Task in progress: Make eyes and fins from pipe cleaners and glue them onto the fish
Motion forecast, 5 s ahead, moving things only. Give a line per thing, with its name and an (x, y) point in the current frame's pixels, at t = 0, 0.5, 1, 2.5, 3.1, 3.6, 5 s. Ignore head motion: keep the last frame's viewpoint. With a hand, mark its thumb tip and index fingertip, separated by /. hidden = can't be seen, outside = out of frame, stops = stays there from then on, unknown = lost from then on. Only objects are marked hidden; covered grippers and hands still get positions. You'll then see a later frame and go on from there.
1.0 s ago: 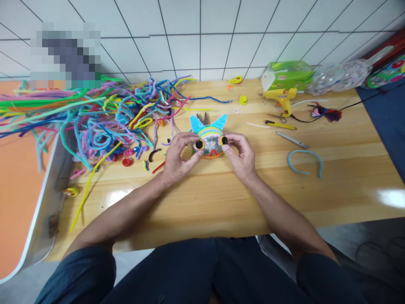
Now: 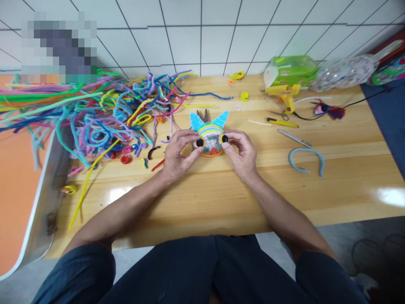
colorful pipe cleaner fish with blue fins: (211, 139) (211, 139) (211, 139) (208, 138) (200, 139) (204, 140) (207, 136)
left hand: (203, 147)/(201, 139) (203, 148)/(200, 138) (203, 147)/(199, 139) (208, 156)/(197, 128) stops
right hand: (223, 143)/(223, 137) (222, 143)/(223, 138) (222, 144)/(222, 138) (225, 150)/(235, 129) (214, 138)/(216, 140) (394, 73)/(375, 81) (219, 154)/(226, 132)

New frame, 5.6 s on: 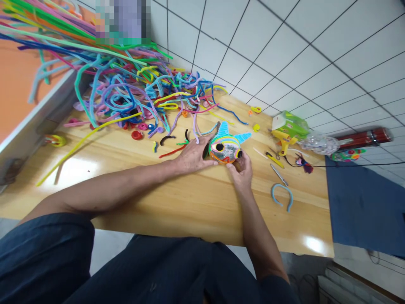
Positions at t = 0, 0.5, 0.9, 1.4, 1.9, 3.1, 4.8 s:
left hand: (218, 164)/(220, 133) (194, 127)/(205, 129) (200, 129)/(207, 134) (210, 135)/(207, 138) (210, 137)/(204, 143) (220, 163)/(215, 137) (249, 241)/(235, 263)
right hand: (226, 163)/(239, 149) (242, 158)/(244, 156) (243, 157)/(242, 157) (238, 159)/(235, 154) (240, 158)/(236, 153) (245, 149)/(241, 144) (192, 190)/(188, 188)

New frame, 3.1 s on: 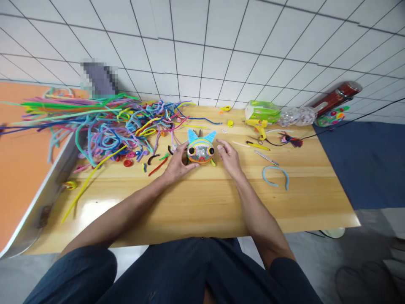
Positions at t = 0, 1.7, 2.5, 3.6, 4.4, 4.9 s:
left hand: (200, 165)/(192, 144) (230, 222)/(228, 248) (136, 145)/(136, 139) (162, 138)/(168, 137) (156, 120)/(158, 112) (120, 107)/(124, 103)
right hand: (218, 146)/(215, 142) (179, 194)/(176, 193) (202, 197)/(203, 203) (179, 203)/(183, 207) stops

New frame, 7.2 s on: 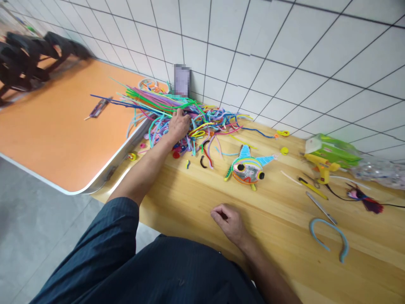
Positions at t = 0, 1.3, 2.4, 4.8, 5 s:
left hand: (188, 119)/(190, 120) (190, 115)/(190, 112) (190, 114)/(188, 102) (193, 115)/(197, 114) (198, 113)/(203, 112)

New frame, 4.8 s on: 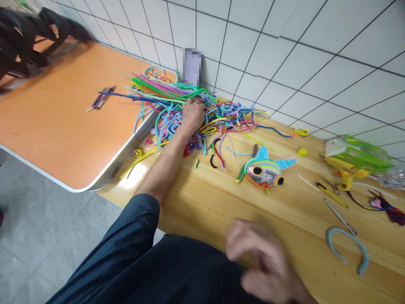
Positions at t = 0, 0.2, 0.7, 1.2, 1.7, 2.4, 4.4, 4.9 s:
left hand: (203, 109)/(208, 108) (209, 107)/(215, 106) (210, 117)/(214, 115) (210, 117)/(213, 99) (216, 113)/(212, 97) (214, 118)/(212, 96) (215, 113)/(216, 112) (216, 112)/(217, 111)

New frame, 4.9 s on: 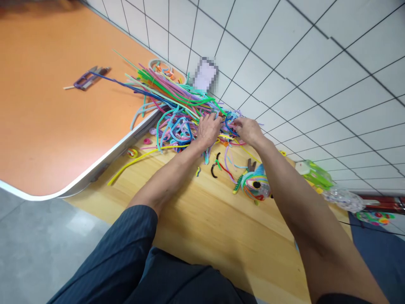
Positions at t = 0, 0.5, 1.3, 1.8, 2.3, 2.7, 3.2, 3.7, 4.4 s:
pair of pink pipe cleaners: hidden hidden (273, 134) (313, 179) (259, 231) (258, 224) (264, 225) (271, 233) (287, 239)
left hand: (221, 124)/(220, 122) (222, 124)/(221, 122) (216, 125)/(216, 124) (223, 107)/(219, 110) (252, 232)/(246, 222) (240, 224)/(227, 224) (245, 227)/(223, 225) (245, 227)/(226, 228) (251, 223)/(243, 228)
right hand: (236, 128)/(230, 124) (232, 126)/(231, 127) (316, 146)/(316, 147) (338, 236)/(340, 238) (271, 239)/(267, 241) (278, 233)/(276, 236) (296, 230)/(290, 234) (286, 232)/(277, 226) (272, 235)/(265, 226)

